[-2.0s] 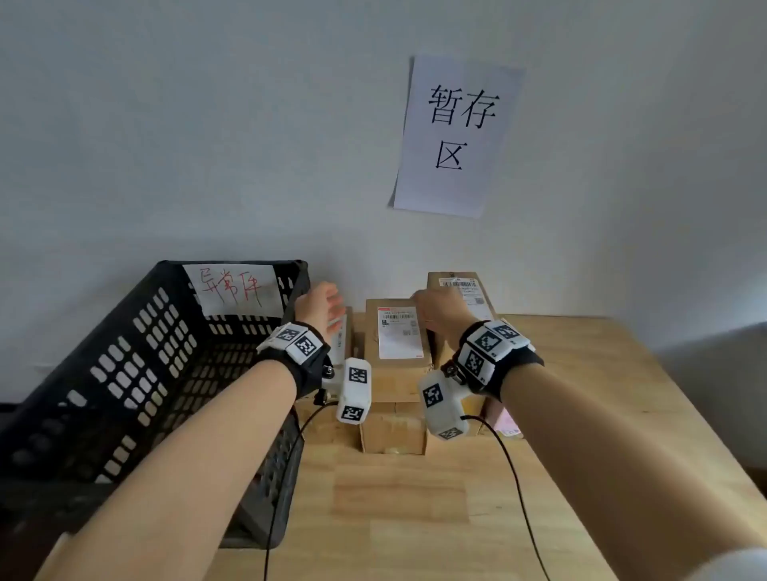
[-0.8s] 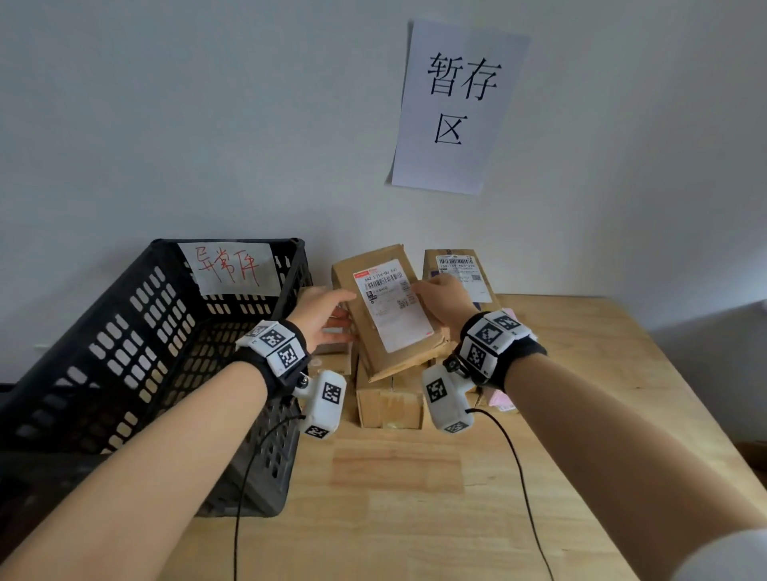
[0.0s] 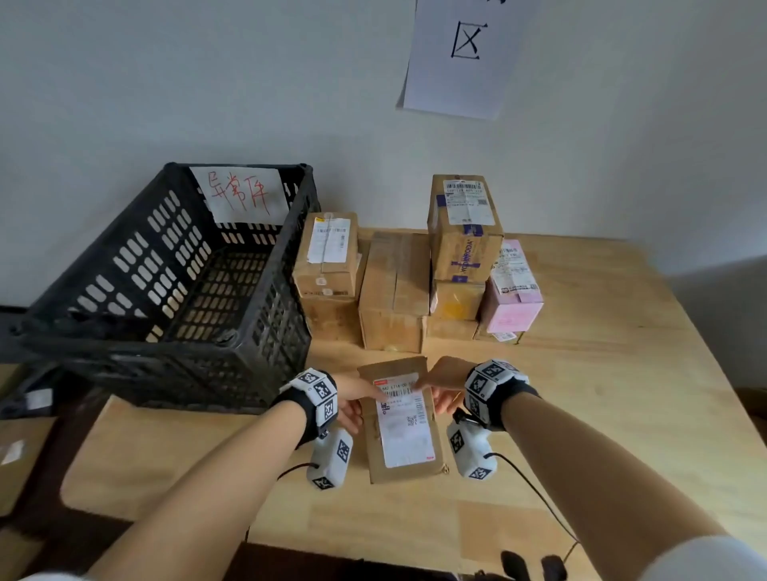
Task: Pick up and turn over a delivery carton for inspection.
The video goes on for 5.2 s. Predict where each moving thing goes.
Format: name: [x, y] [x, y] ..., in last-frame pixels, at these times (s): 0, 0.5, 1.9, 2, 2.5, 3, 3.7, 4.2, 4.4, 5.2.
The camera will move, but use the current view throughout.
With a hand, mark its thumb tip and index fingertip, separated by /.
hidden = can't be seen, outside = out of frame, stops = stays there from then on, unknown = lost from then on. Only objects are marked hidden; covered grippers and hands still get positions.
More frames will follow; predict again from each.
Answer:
plain brown carton with red-marked white label: [401, 419] [405, 420] [406, 396] [403, 393] [405, 394] [405, 392] [405, 388] [401, 420] stops
left hand: [390, 402]/[369, 397] [405, 427]/[398, 410] [379, 339]/[385, 353] [388, 347]/[383, 360] [398, 379]/[383, 372] [397, 380]/[383, 372] [387, 369]/[375, 372] [399, 418]/[367, 404] [399, 415]/[366, 405] [401, 416]/[369, 411]
right hand: [413, 389]/[426, 395] [408, 414]/[421, 412] [428, 346]/[432, 375] [423, 347]/[429, 375] [405, 380]/[428, 380] [404, 383]/[431, 383] [430, 356]/[437, 383] [405, 417]/[426, 431] [395, 419]/[427, 421] [393, 423]/[426, 419]

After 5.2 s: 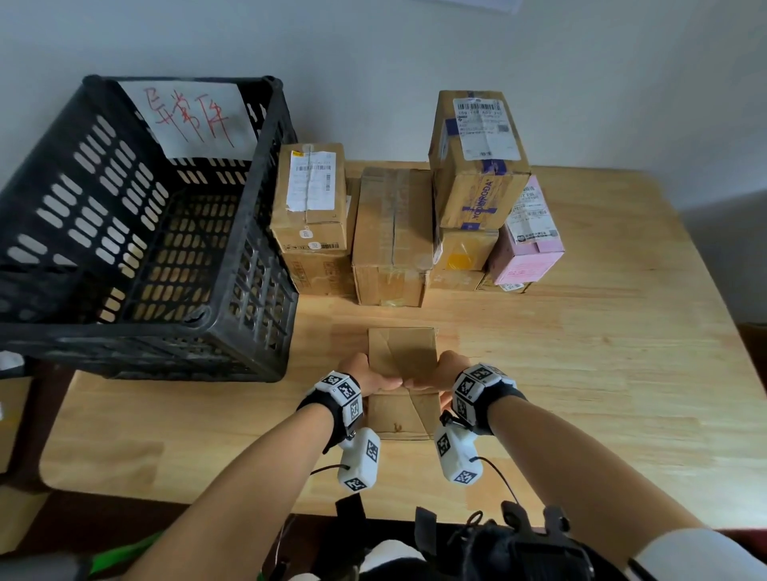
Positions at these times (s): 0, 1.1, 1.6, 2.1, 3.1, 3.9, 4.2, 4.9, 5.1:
plain brown carton with red-marked white label: [403, 382] [406, 333] [402, 330] [407, 351] [394, 365] [403, 366] stops
left hand: [405, 380]/[369, 372] [394, 313]/[375, 314] [392, 305]/[376, 311] [390, 332]/[386, 336] [376, 360]/[349, 361] [359, 311]/[349, 334] [362, 327]/[357, 341] [388, 368]/[361, 370] [386, 363]/[364, 368]
right hand: [398, 388]/[430, 378] [409, 311]/[437, 311] [406, 304]/[424, 301] [442, 296]/[444, 318] [415, 361]/[442, 354] [455, 312]/[450, 345] [469, 322]/[462, 349] [431, 361]/[454, 367] [430, 360]/[450, 368]

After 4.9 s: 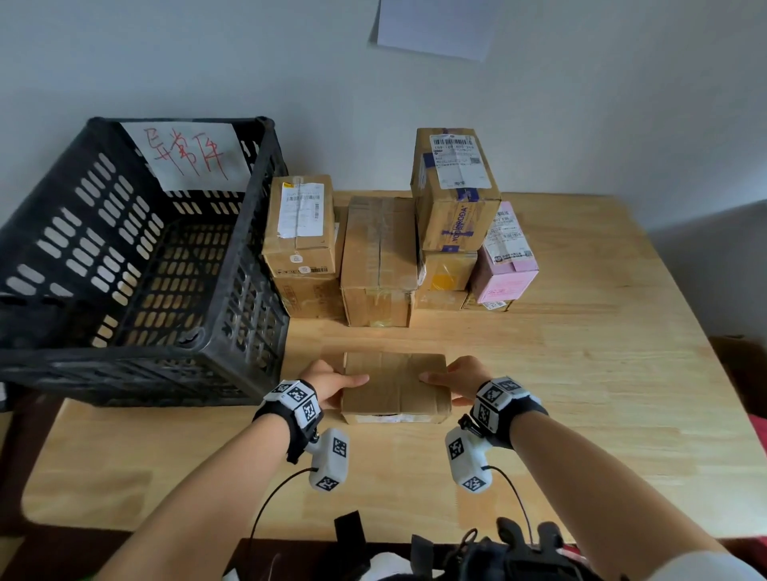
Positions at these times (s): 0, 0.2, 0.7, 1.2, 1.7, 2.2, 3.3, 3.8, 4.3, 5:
plain brown carton with red-marked white label: [395, 387] [395, 387] [396, 386] [412, 401] [411, 398] [428, 401] [559, 373] [595, 325] [603, 293] [607, 276]
left hand: [376, 385]/[350, 390] [374, 381]/[353, 386] [378, 380]/[352, 390] [377, 352]/[375, 360] [368, 393]/[362, 361] [385, 416]/[375, 394] [553, 379]/[554, 376] [600, 326]/[590, 326] [612, 291]/[602, 294] [616, 275]/[608, 278]
right hand: [418, 377]/[440, 383] [416, 377]/[437, 384] [418, 377]/[439, 353] [457, 378]/[456, 412] [462, 365]/[454, 390] [453, 395]/[461, 403] [588, 371]/[583, 375] [629, 313]/[620, 322] [632, 281]/[625, 294] [632, 264]/[626, 276]

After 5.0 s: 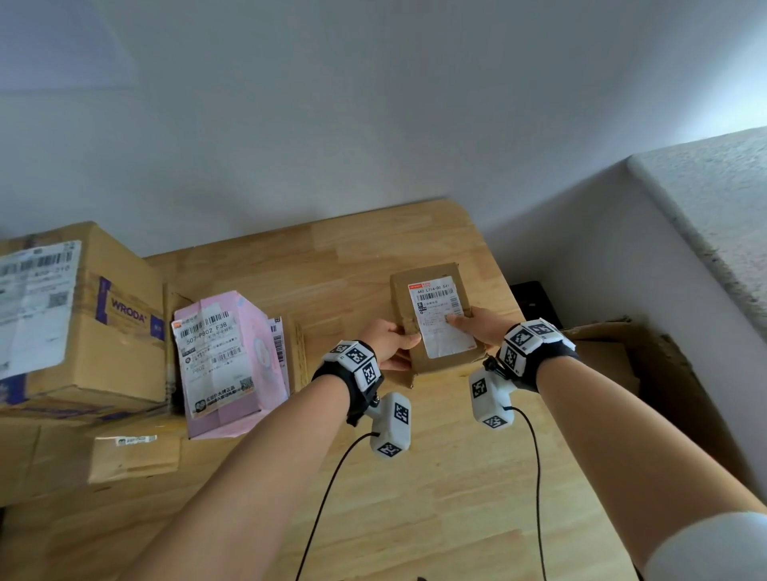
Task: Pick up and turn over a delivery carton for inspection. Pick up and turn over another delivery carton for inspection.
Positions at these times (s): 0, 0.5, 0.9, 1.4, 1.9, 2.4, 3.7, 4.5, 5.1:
brown WRODA carton with blue tape: [74, 323] [74, 323] [74, 323] [74, 323] [74, 323] [74, 323] [124, 580] outside outside
left hand: [419, 342]/[417, 341] [416, 340]/[403, 343] [293, 385]/[301, 381] [142, 512]/[156, 514] outside outside outside outside outside
right hand: [445, 315]/[450, 323] [450, 315]/[469, 313] [342, 329]/[346, 327] [192, 441]/[231, 388] [200, 428]/[234, 430] [76, 464]/[96, 463] outside outside outside

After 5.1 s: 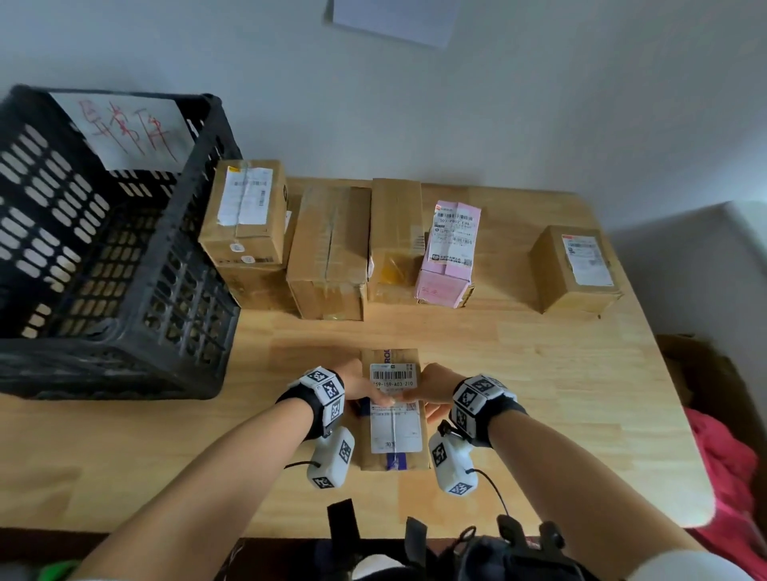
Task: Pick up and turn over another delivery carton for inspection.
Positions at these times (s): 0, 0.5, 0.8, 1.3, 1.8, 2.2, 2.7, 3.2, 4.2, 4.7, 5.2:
brown WRODA carton with blue tape: [392, 409] [388, 399] [386, 396] [389, 395] [389, 394] [390, 399] [360, 399] [361, 401] [361, 403] [375, 370] [377, 372]
left hand: [393, 407]/[380, 398] [384, 378]/[357, 379] [374, 370]/[361, 369] [374, 363]/[359, 365] [377, 359]/[361, 363] [370, 379]/[349, 362] [331, 378]/[320, 375] [352, 384]/[326, 376] [363, 390]/[342, 379] [361, 331]/[340, 339] [365, 355]/[347, 344]
right hand: [396, 396]/[404, 394] [407, 375]/[410, 380] [398, 379]/[403, 373] [395, 365]/[398, 364] [393, 362]/[401, 363] [414, 356]/[414, 372] [378, 387]/[392, 371] [365, 385]/[379, 376] [368, 381]/[384, 366] [391, 323]/[408, 333] [383, 347]/[408, 344]

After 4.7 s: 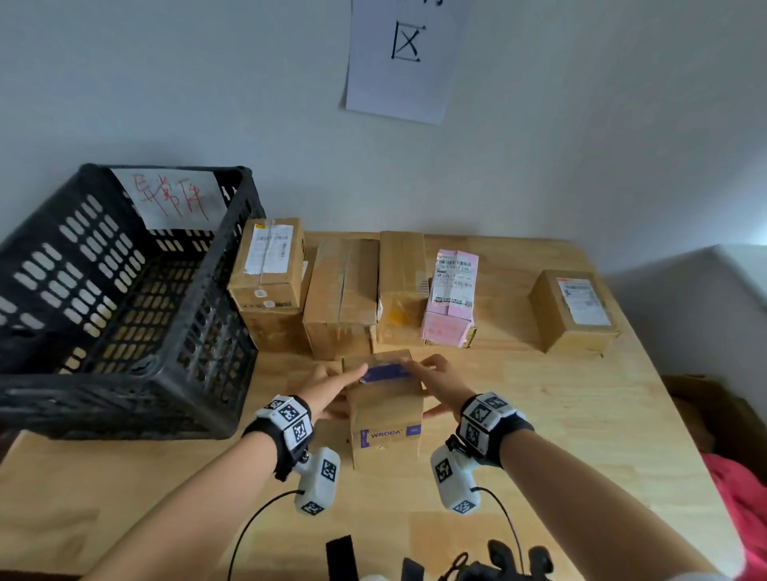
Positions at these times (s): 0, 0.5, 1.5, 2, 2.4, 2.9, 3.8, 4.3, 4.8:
brown WRODA carton with blue tape: [385, 407] [385, 409] [385, 402] [391, 412] [382, 399] [381, 383] [368, 397] [365, 421] [376, 437]
left hand: [371, 367]/[351, 376] [375, 391]/[358, 381] [358, 453]/[351, 406] [375, 396]/[356, 421] [377, 402]/[352, 393] [374, 383]/[355, 383] [331, 371]/[330, 381] [353, 387]/[319, 402] [351, 431]/[333, 419]
right hand: [399, 360]/[415, 370] [392, 383]/[415, 381] [425, 421]/[408, 395] [431, 409]/[420, 409] [395, 364]/[401, 393] [389, 380]/[405, 389] [397, 385]/[398, 403] [385, 406]/[420, 390] [386, 423]/[421, 412]

